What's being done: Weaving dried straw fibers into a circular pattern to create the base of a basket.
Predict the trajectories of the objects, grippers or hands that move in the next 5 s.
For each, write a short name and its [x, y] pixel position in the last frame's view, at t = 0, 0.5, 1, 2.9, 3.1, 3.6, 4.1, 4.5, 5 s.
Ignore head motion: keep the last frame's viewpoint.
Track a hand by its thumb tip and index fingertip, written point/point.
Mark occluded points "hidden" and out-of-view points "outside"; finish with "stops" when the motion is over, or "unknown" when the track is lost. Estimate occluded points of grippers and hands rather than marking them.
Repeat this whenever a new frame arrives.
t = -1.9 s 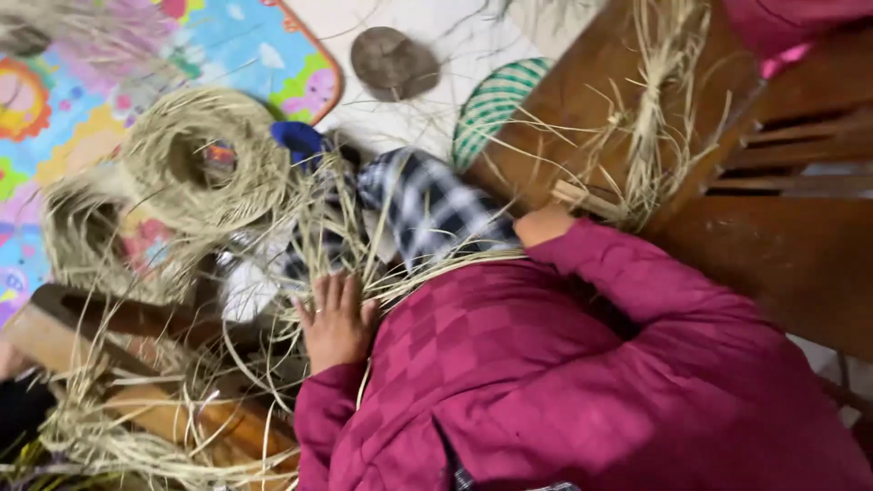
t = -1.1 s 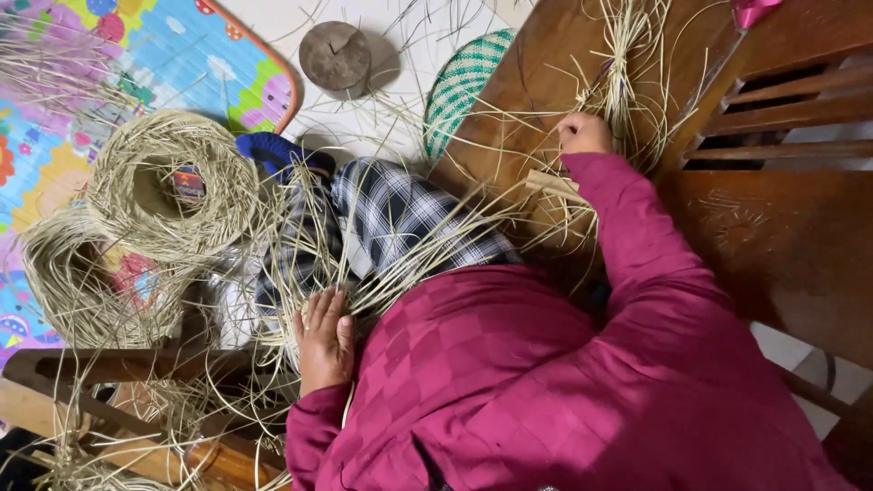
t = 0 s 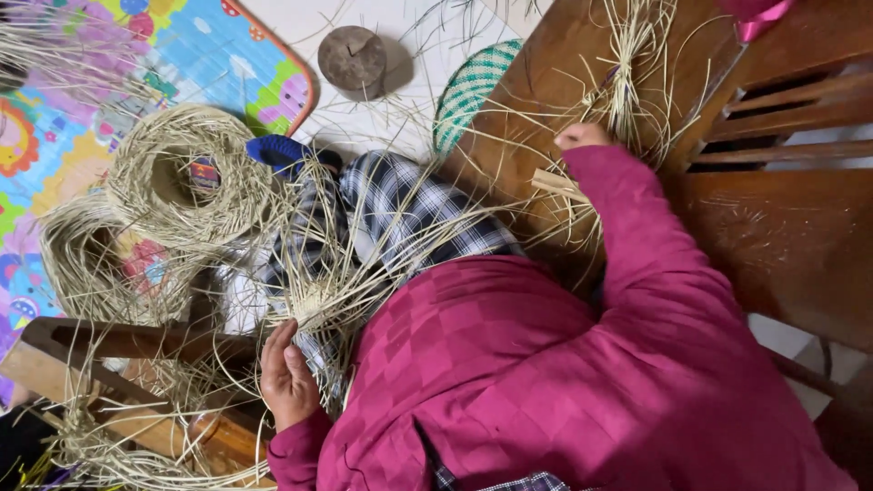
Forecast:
single thin straw strand: [543, 128] [523, 142] hidden [248, 201] [190, 345] [262, 308] [261, 205] [270, 316] [309, 250]
left hand: [291, 351]/[296, 325] [294, 365]/[291, 349] [308, 316]/[303, 283] outside [199, 472]/[196, 461] [270, 312]/[268, 310] [262, 347]/[270, 354] [268, 323]/[268, 333] [278, 380]/[282, 387]
right hand: [558, 143]/[553, 145] [533, 167]/[545, 167] [404, 197]/[394, 189] [262, 198]/[245, 202] [229, 346]/[198, 353] [257, 307]/[271, 301] [286, 106]/[276, 95] [278, 315]/[276, 308] [342, 135]/[339, 143]

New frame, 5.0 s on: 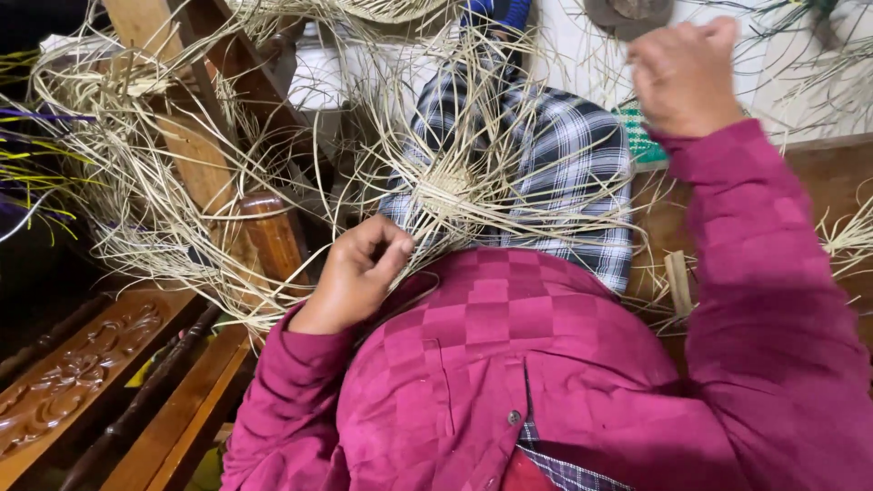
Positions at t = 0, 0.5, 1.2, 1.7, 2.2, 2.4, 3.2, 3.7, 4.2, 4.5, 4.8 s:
round woven straw basket base with loose spokes: [446, 188] [446, 188] [445, 188] [437, 190] [435, 192] [434, 197] [435, 199] [445, 194] [448, 205] stops
single thin straw strand: [525, 143] [361, 232] [418, 164] [416, 168] hidden hidden hidden hidden hidden hidden hidden
left hand: [408, 242]/[405, 251] [351, 245]/[352, 244] [406, 173]/[410, 175] [412, 183]/[414, 187] [413, 180]/[413, 189] [414, 182]/[411, 194] [419, 187]/[421, 199] [421, 186]/[425, 191] [423, 189]/[425, 194] [422, 195]/[421, 207] [419, 191]/[416, 206]
right hand: [645, 59]/[630, 63] [853, 25]/[834, 26] [429, 160]/[428, 161] [424, 161]/[421, 163] [407, 168]/[406, 166] [400, 173]/[416, 180] [440, 219]/[449, 216] [445, 180]/[445, 176] [433, 192]/[427, 196] [391, 185]/[375, 178] [431, 185]/[425, 173]

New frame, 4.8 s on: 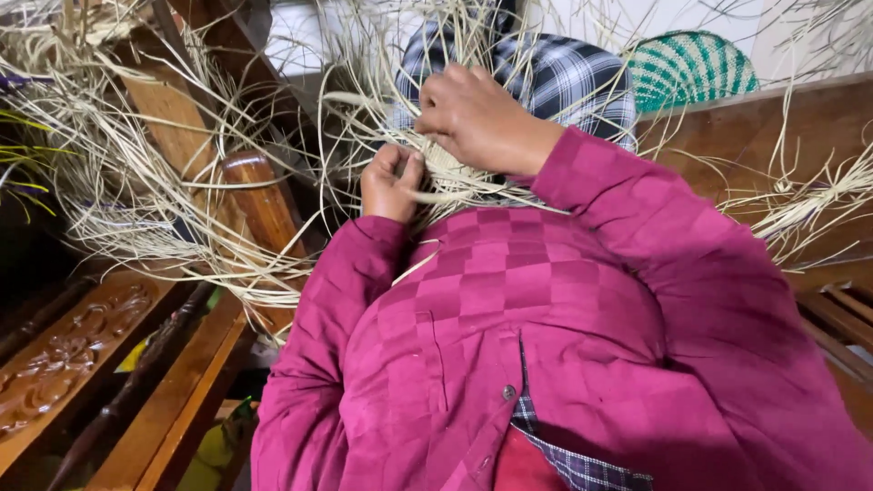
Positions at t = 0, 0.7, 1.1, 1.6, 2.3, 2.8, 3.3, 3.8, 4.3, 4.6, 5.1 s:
right hand: [430, 145]/[422, 132] [441, 174]/[448, 180] [447, 186]/[441, 183] [435, 142]/[430, 139] [446, 192]/[446, 186] [427, 163]/[436, 156] [438, 192]/[451, 189] [437, 141]/[439, 146] [452, 198]/[462, 192] [464, 194]/[459, 193] [462, 151]/[448, 147]

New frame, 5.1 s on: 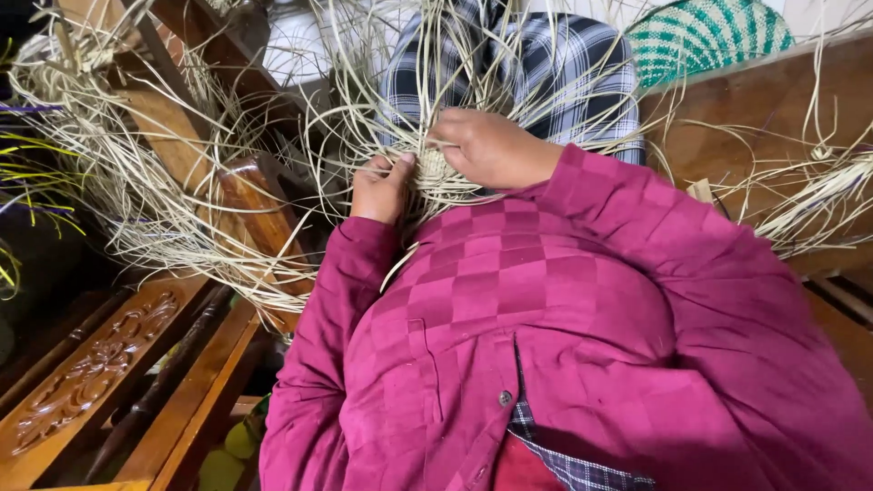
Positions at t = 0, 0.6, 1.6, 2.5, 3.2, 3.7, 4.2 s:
left hand: [418, 156]/[412, 175] [412, 150]/[404, 168] [404, 157]/[405, 156] [427, 160]/[421, 164] [425, 159]/[423, 171] [418, 153]/[416, 165] [431, 156]/[415, 152]
right hand: [446, 146]/[434, 142] [447, 164]/[437, 166] [431, 130]/[426, 137] [449, 185]/[442, 185] [449, 145]/[419, 133] [455, 170]/[447, 173] outside

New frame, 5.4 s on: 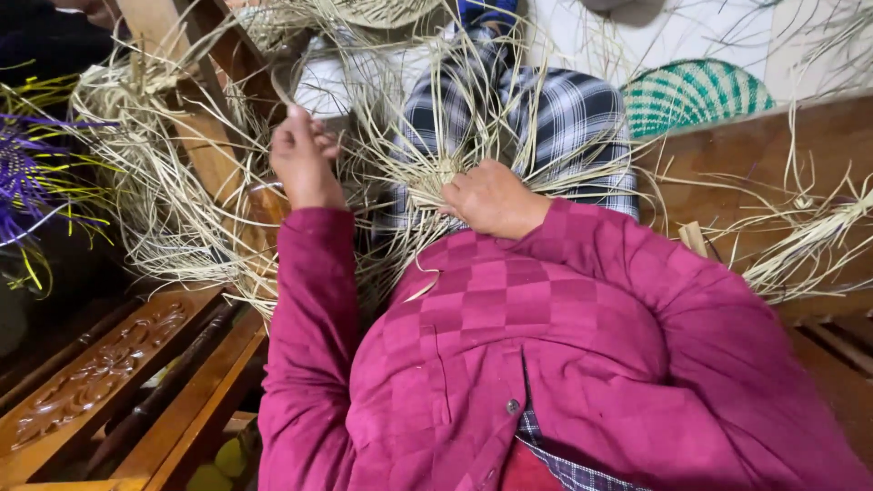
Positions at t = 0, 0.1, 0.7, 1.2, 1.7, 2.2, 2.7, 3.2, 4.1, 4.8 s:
round woven straw basket base with loose spokes: [439, 177] [437, 177] [441, 174] [425, 151] [434, 149] [444, 157] [443, 166] [447, 155] [451, 172] [454, 187]
left hand: [294, 108]/[307, 121] [353, 136]/[351, 145] [417, 181]/[416, 192] [408, 164]/[402, 172] [433, 156]/[425, 162] [444, 167]/[438, 166] [449, 172]/[451, 172] [436, 168]/[430, 168] [455, 182]/[451, 169] [426, 183]/[416, 197]
right hand: [440, 213]/[457, 199] [439, 211]/[455, 197] [440, 202]/[456, 196] [437, 178]/[439, 173] [444, 198]/[451, 173] [436, 155]/[430, 156] [427, 182]/[438, 177] [183, 436]/[145, 417] [450, 181]/[452, 175] [469, 183]/[466, 179]

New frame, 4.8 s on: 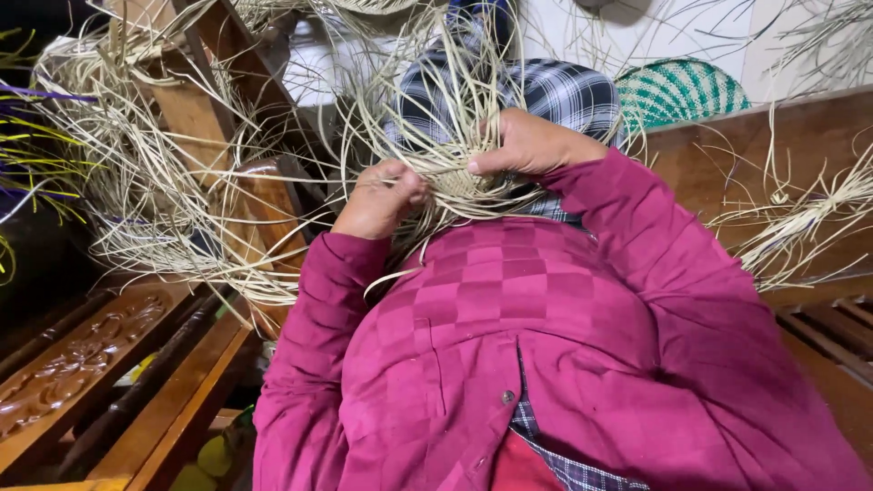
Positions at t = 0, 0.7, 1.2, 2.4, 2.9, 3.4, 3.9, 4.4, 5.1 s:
round woven straw basket base with loose spokes: [457, 175] [454, 181] [458, 170] [463, 175] [462, 179] [459, 160] [456, 119] [426, 112] [434, 153]
left hand: [430, 170]/[418, 184] [430, 180]/[427, 182] [423, 204]/[417, 202] [423, 192]/[422, 188] [422, 183]/[429, 187] [431, 167]/[426, 175] [425, 119]/[407, 138] [389, 132]/[389, 142] [410, 170]/[409, 179]
right hand: [472, 171]/[468, 167] [460, 176]/[470, 171] [461, 160]/[468, 155] [467, 165]/[472, 167] [469, 161]/[478, 160] [459, 147]/[470, 123] [507, 146]/[510, 144] [527, 211]/[517, 197] [441, 212]/[429, 185]

